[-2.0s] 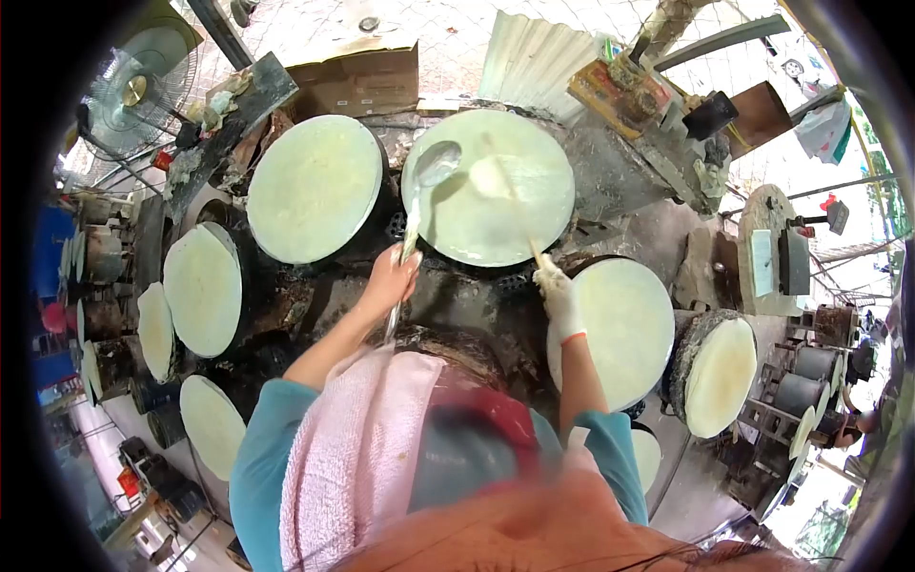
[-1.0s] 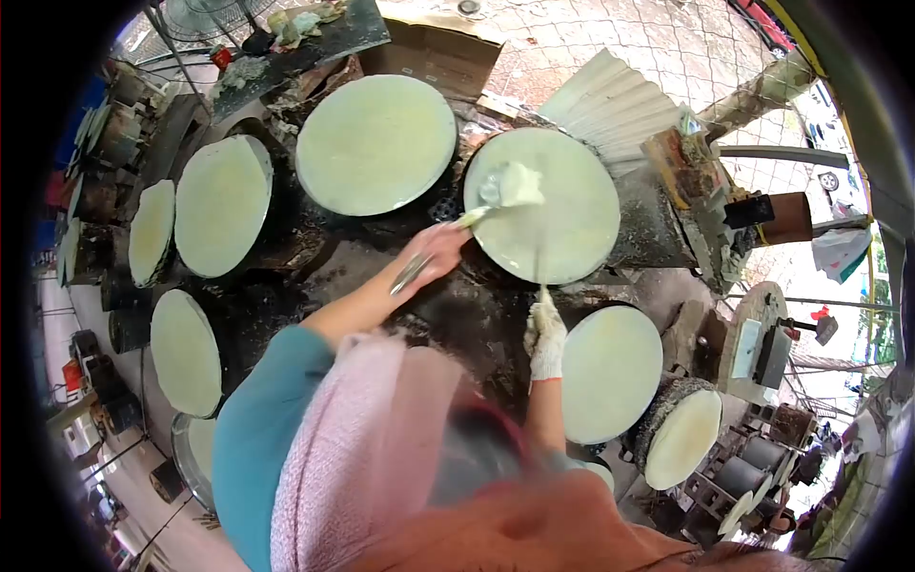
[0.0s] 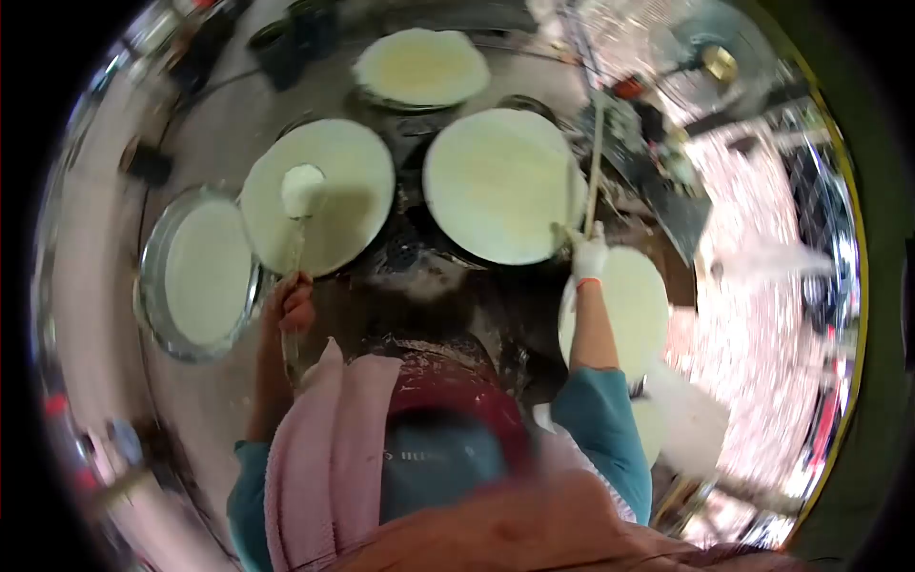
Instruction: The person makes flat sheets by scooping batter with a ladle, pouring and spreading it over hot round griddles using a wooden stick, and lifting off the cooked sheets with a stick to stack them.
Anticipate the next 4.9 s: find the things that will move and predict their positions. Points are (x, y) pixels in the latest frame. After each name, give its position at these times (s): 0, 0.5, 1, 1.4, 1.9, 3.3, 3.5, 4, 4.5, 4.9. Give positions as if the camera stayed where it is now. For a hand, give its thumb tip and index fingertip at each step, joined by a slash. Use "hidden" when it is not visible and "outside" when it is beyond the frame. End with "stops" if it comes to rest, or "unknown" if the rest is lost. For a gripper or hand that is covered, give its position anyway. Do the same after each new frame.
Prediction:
metal ladle: (297, 246) (213, 371) (163, 346) (152, 338) (148, 335) (157, 297) (160, 284) (170, 278) (191, 297) (213, 261)
long flat wooden stick: (593, 179) (547, 58) (276, 18) (361, 114) (339, 137) outside outside (475, 75) (347, 143) (278, 266)
round pale yellow sheet: (503, 186) (499, 170) (262, 152) (283, 187) (287, 196) (326, 39) (358, 6) (416, 67) stops
left hand: (291, 275)/(308, 278) (219, 391)/(225, 381) (167, 363)/(171, 358) (154, 350)/(159, 345) (148, 349)/(156, 344) (159, 311)/(164, 311) (160, 298)/(165, 297) (164, 293)/(174, 288) (190, 314)/(191, 317) (213, 275)/(213, 277)
right hand: (571, 231)/(580, 232) (552, 154)/(565, 133) (283, 86)/(293, 62) (343, 160)/(352, 141) (335, 194)/(369, 164) outside outside (455, 79)/(464, 77) (336, 175)/(352, 155) (275, 342)/(290, 322)

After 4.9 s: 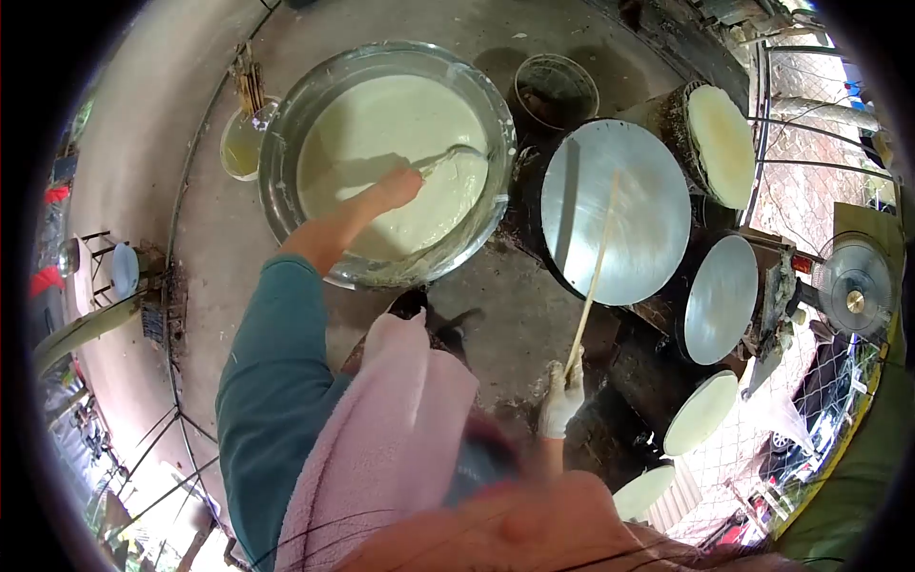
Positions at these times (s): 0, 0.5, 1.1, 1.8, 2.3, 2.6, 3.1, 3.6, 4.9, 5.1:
metal ladle: (427, 167) (419, 297) (275, 252) (637, 214) (658, 223) (633, 188) (536, 188) (532, 229) (517, 296) (521, 271)
long flat wooden stick: (592, 286) (461, 343) (573, 322) (661, 299) (687, 280) (687, 261) (667, 251) (659, 224) (674, 225) (655, 227)
left hand: (420, 185)/(414, 185) (421, 296)/(428, 314) (271, 258)/(296, 280) (628, 210)/(632, 232) (657, 246)/(644, 240) (630, 232)/(622, 212) (529, 227)/(523, 229) (537, 263)/(532, 272) (535, 318)/(532, 329) (536, 296)/(525, 302)
right hand: (557, 365)/(578, 351) (472, 412)/(474, 398) (514, 411)/(533, 391) (626, 359)/(636, 345) (662, 327)/(673, 317) (669, 306)/(673, 297) (658, 296)/(650, 293) (666, 289)/(662, 279) (701, 252)/(691, 236) (690, 261)/(678, 250)

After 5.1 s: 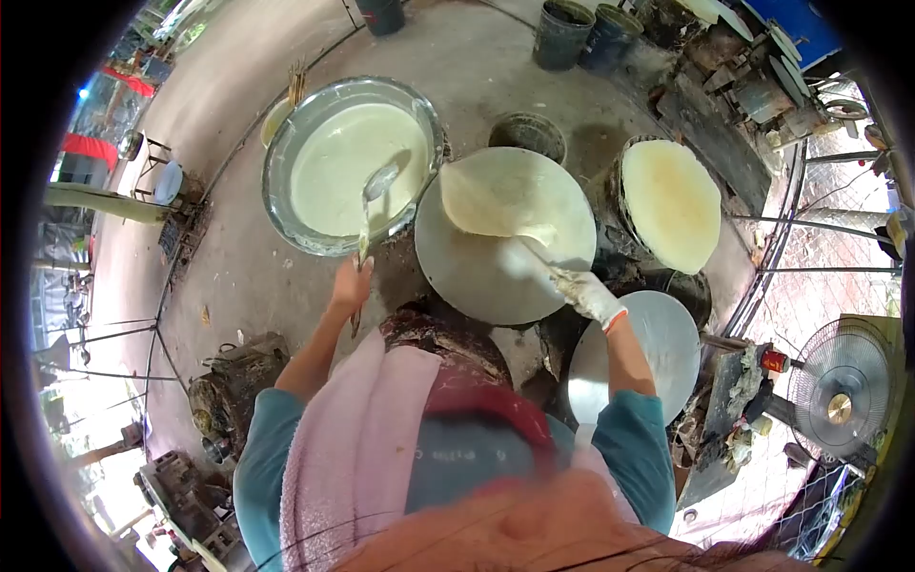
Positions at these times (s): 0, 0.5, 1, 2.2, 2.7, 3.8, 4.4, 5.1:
metal ladle: (365, 236) (395, 236) (358, 233) (313, 286) (329, 283) (503, 243) (455, 238) (668, 392)
long flat wooden stick: (523, 242) (515, 262) (450, 254) (501, 294) (543, 266) (521, 331) (490, 311) (657, 445)
left hand: (369, 260)/(365, 266) (375, 255)/(371, 253) (329, 263)/(329, 263) (320, 309)/(316, 319) (335, 312)/(329, 318) (512, 244)/(508, 247) (455, 232)/(450, 236) (661, 394)/(649, 402)
right hand: (562, 286)/(556, 277) (551, 306)/(545, 293) (419, 288)/(420, 284) (496, 358)/(504, 362) (545, 329)/(572, 317) (488, 373)/(492, 364) (467, 343)/(470, 334) (601, 473)/(614, 470)

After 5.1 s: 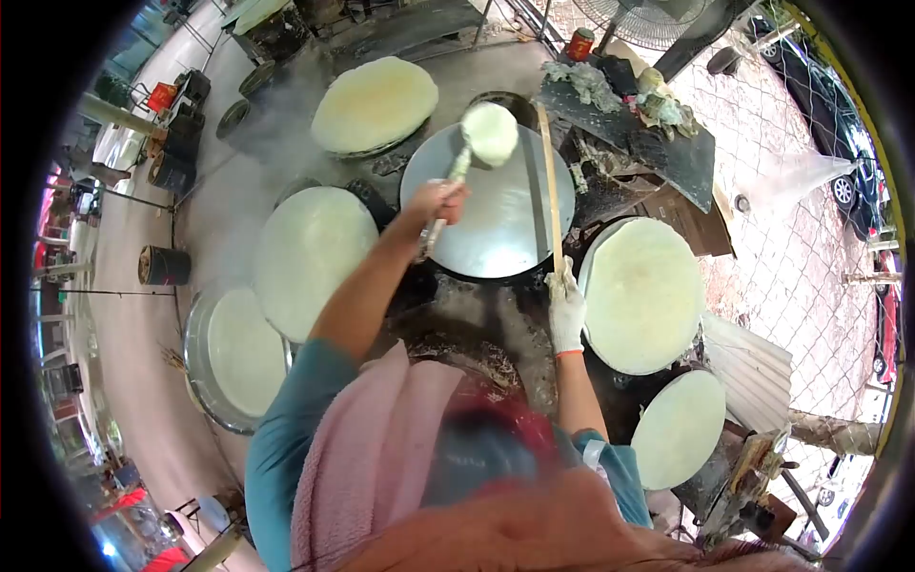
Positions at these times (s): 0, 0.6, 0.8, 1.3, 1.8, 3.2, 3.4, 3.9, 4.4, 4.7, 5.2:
metal ladle: (459, 170) (409, 141) (394, 175) (350, 198) (357, 220) (398, 243) (426, 287) (315, 264) (319, 282) (350, 287) (388, 282)
long flat wooden stick: (552, 200) (548, 192) (501, 182) (511, 174) (526, 175) (522, 218) (535, 242) (436, 234) (482, 228) (474, 251) (529, 222)
left hand: (457, 179)/(465, 195) (420, 176)/(414, 178) (395, 206)/(390, 209) (360, 229)/(364, 234) (371, 246)/(373, 255) (390, 276)/(383, 277) (411, 315)/(405, 313) (321, 303)/(323, 305) (333, 314)/(335, 314) (368, 319)/(369, 327) (402, 313)/(404, 322)
right hand: (552, 277)/(563, 261) (537, 243)/(538, 242) (505, 238)/(502, 241) (539, 227)/(538, 229) (560, 209)/(557, 211) (561, 225)/(551, 226) (567, 276)/(558, 265) (430, 272)/(433, 275) (492, 288)/(501, 294) (510, 301)/(521, 304) (552, 284)/(569, 263)

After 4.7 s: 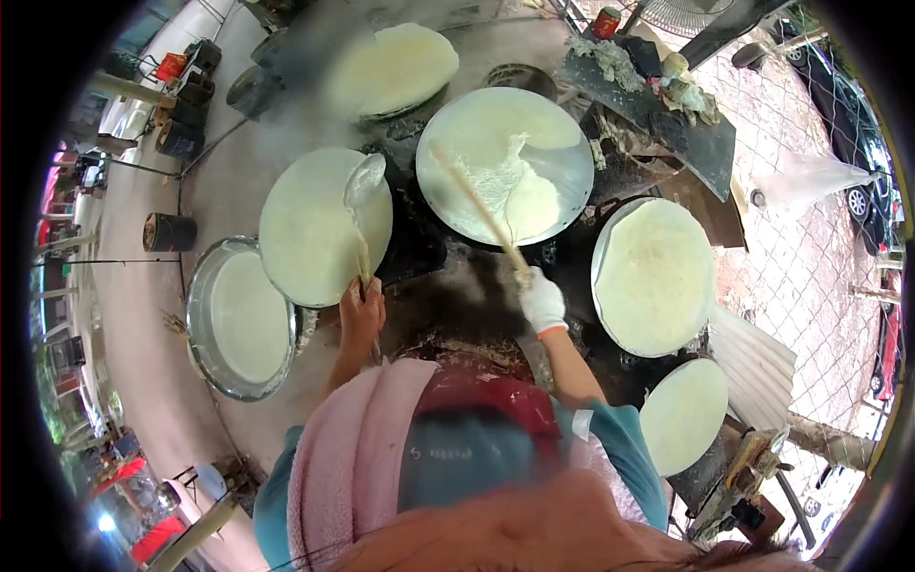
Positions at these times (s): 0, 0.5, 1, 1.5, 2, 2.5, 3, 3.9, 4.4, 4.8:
metal ladle: (360, 246) (400, 241) (402, 241) (456, 212) (506, 134) (474, 187) (438, 128) (648, 226) (710, 271) (713, 338)
long flat wooden stick: (489, 217) (547, 192) (549, 134) (567, 207) (569, 220) (494, 217) (528, 203) (742, 325) (726, 517) outside
round pale yellow sheet: (656, 276) (656, 276) (656, 276) (656, 276) (656, 276) (656, 276) (656, 276) (667, 283) (683, 468) outside
left hand: (377, 279)/(378, 289) (413, 274)/(415, 284) (413, 281)/(409, 292) (465, 242)/(461, 258) (506, 148)/(501, 158) (481, 193)/(482, 200) (429, 134)/(440, 146) (624, 217)/(632, 240) (701, 250)/(699, 278) (712, 325)/(707, 344)
right hand: (524, 270)/(534, 274) (567, 256)/(585, 237) (565, 198)/(579, 184) (577, 258)/(571, 256) (567, 283)/(571, 273) (485, 263)/(483, 261) (531, 251)/(530, 249) (699, 338)/(711, 334) (689, 514)/(693, 514) outside

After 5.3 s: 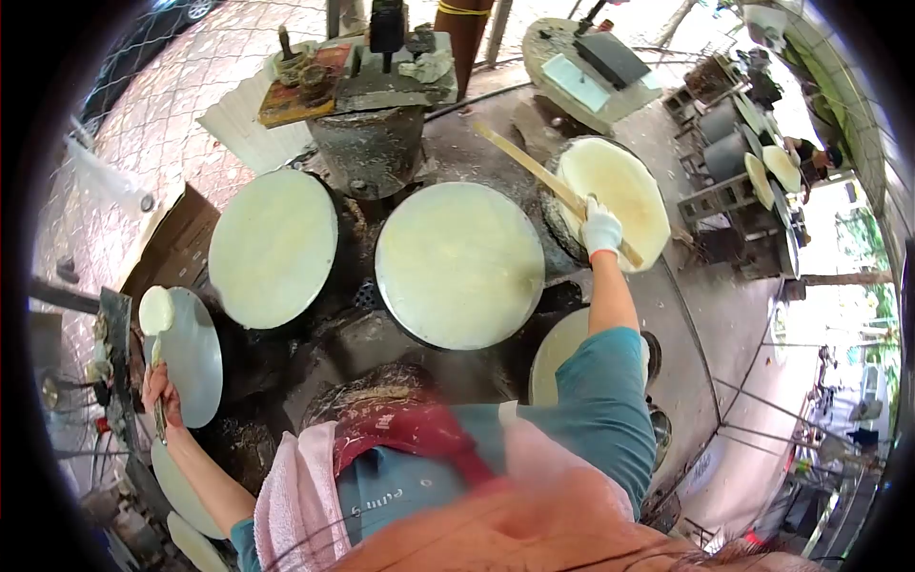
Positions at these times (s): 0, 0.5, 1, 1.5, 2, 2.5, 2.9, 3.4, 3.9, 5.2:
metal ladle: (157, 357) (145, 359) (161, 355) (112, 393) (131, 430) (144, 448) (150, 449) (162, 455) (164, 434) (184, 504)
long flat wooden stick: (550, 183) (457, 143) (183, 335) (176, 349) (173, 337) (168, 351) (163, 355) (168, 369) (174, 327) (195, 408)
left hand: (145, 369)/(156, 358) (143, 365)/(157, 362) (169, 373)/(163, 370) (126, 407)/(126, 402) (142, 442)/(145, 441) (156, 457)/(159, 461) (162, 455)/(166, 459) (173, 462)/(176, 465) (173, 442)/(175, 447) (198, 515)/(201, 514)
right hand: (593, 212)/(591, 199) (486, 223)/(497, 201) (212, 367)/(209, 342) (193, 378)/(198, 367) (194, 367)/(197, 359) (192, 361)/(198, 360) (182, 351)/(188, 347) (181, 344)/(185, 343) (184, 320)/(185, 317) (207, 426)/(212, 430)

